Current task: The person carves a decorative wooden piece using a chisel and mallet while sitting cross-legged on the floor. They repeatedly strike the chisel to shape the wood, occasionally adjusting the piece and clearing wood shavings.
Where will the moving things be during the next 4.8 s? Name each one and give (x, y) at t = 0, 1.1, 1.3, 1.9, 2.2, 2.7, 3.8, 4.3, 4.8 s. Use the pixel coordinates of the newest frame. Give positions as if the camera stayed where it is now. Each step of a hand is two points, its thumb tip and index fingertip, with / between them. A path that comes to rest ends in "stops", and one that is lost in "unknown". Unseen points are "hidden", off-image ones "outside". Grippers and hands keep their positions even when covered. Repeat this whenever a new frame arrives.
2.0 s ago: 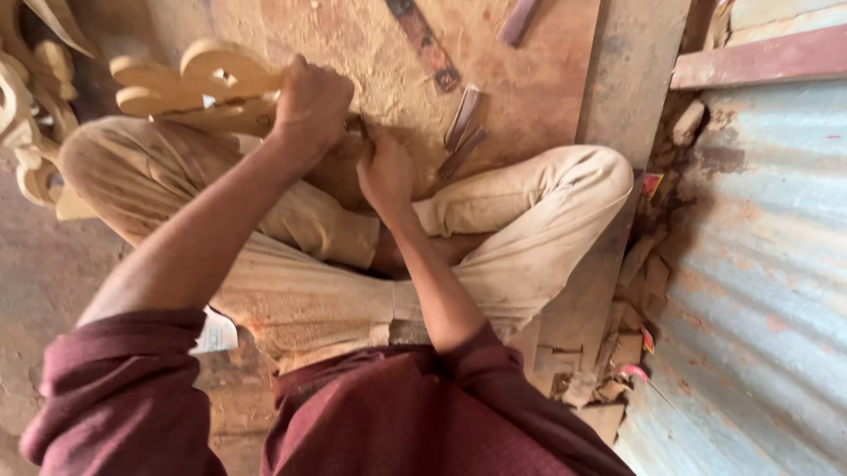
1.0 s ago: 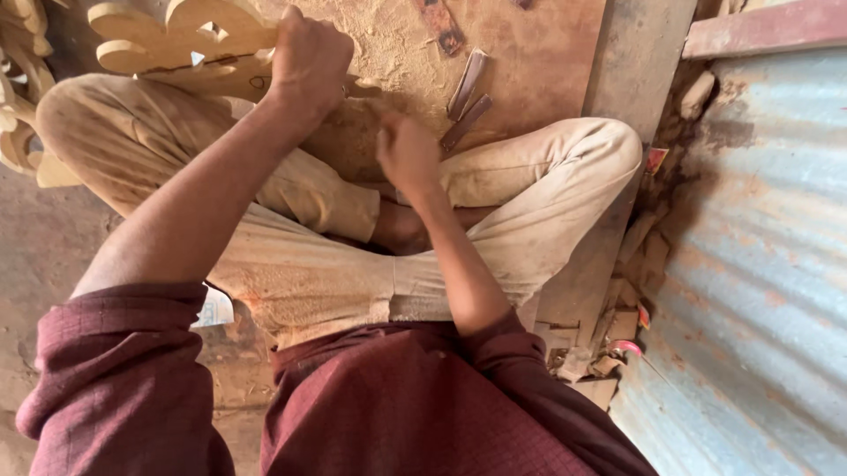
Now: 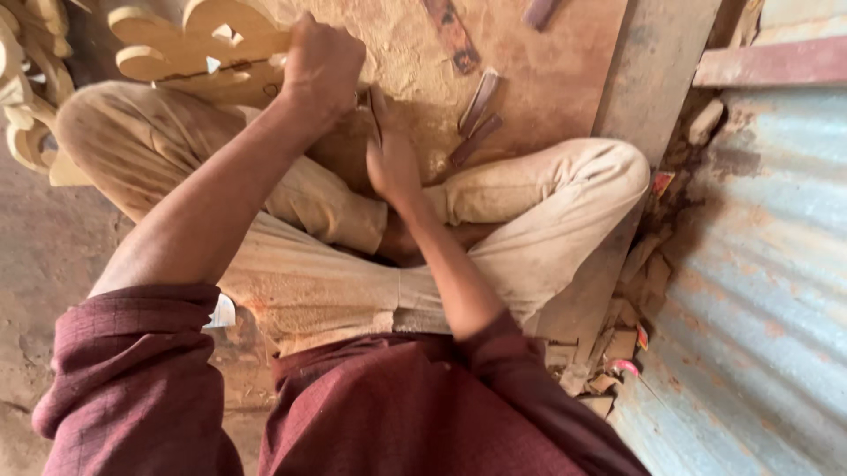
purple sandpaper stick: (373, 116) (375, 104) (375, 117) (377, 125) (376, 123) (381, 121) (383, 101) (388, 119) (382, 114)
left hand: (340, 82)/(333, 73) (337, 86)/(335, 80) (336, 84)/(329, 81) (343, 85)/(341, 77) (347, 83)/(344, 81) (345, 82)/(339, 73) (351, 90)/(338, 84) (346, 82)/(336, 80) (351, 76)/(351, 72)
right hand: (377, 120)/(379, 69) (376, 127)/(375, 91) (381, 126)/(380, 85) (375, 122)/(381, 77) (386, 135)/(385, 83) (380, 120)/(379, 79) (367, 127)/(366, 138) (374, 138)/(378, 144) (383, 123)/(386, 82)

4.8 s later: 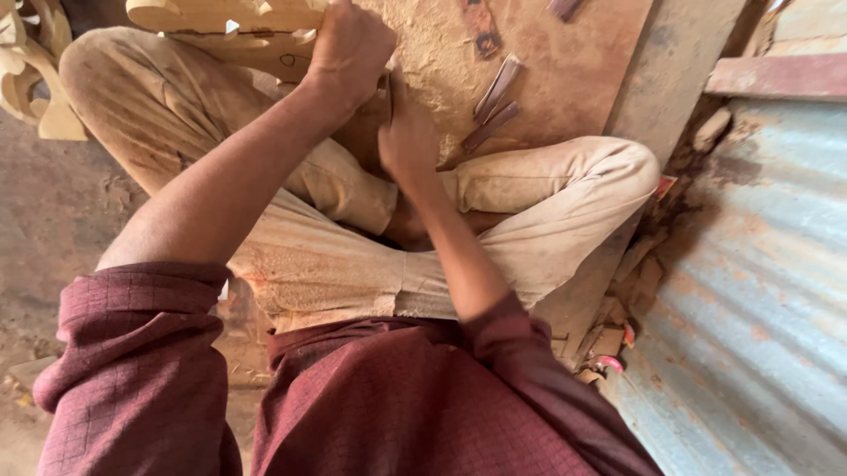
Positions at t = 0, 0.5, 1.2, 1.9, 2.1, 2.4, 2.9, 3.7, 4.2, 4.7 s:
purple sandpaper stick: (389, 95) (396, 77) (395, 82) (391, 86) (395, 87) (392, 97) (391, 96) (382, 90) (417, 96) (382, 77)
left hand: (361, 52)/(361, 48) (353, 55)/(351, 40) (357, 60)/(362, 49) (357, 53)/(363, 45) (354, 51)/(358, 40) (349, 54)/(352, 44) (352, 60)/(352, 47) (342, 54)/(343, 47) (353, 70)/(338, 43) (344, 52)/(344, 43)
right hand: (389, 104)/(396, 62) (402, 98)/(405, 76) (391, 113)/(380, 80) (379, 107)/(391, 66) (382, 92)/(397, 56) (381, 100)/(396, 59) (375, 110)/(391, 58) (364, 102)/(376, 58) (409, 120)/(426, 67) (392, 97)/(390, 65)

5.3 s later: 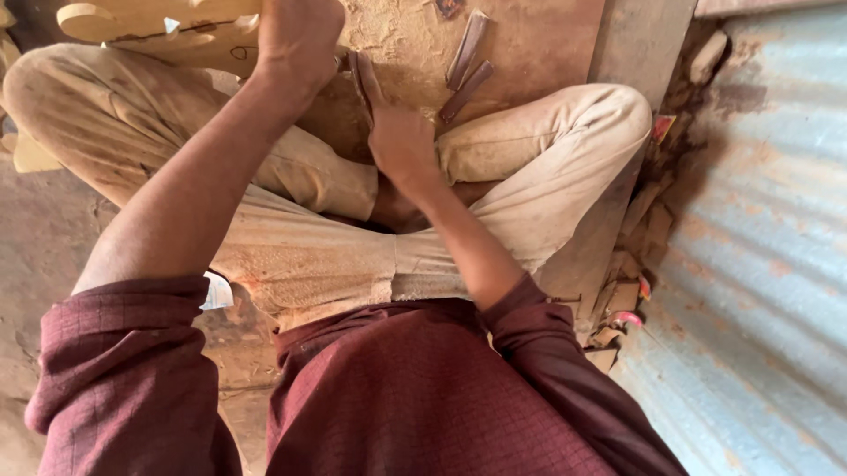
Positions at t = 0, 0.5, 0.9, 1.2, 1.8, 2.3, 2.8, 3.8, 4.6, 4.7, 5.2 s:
flat scroll-cut wooden piece: (203, 30) (211, 27) (214, 28) (213, 29) (215, 22) (220, 19) (217, 18) outside stops
left hand: (312, 40)/(310, 27) (315, 27)/(319, 23) (322, 24)/(324, 15) (325, 26)/(324, 15) (323, 12)/(325, 21) (309, 9)/(311, 15) (323, 8)/(326, 15) (484, 275)/(480, 268) (486, 282)/(495, 261) (490, 279)/(494, 264) (492, 296)/(488, 287)
right hand: (384, 113)/(368, 55) (553, 255)/(550, 262) (509, 301)/(509, 306) (492, 306)/(494, 310) (496, 290)/(493, 288) (495, 282)/(489, 295) (524, 264)/(518, 271) (506, 277)/(504, 288) (503, 285)/(509, 291) (497, 291)/(503, 290) (511, 291)/(509, 292)

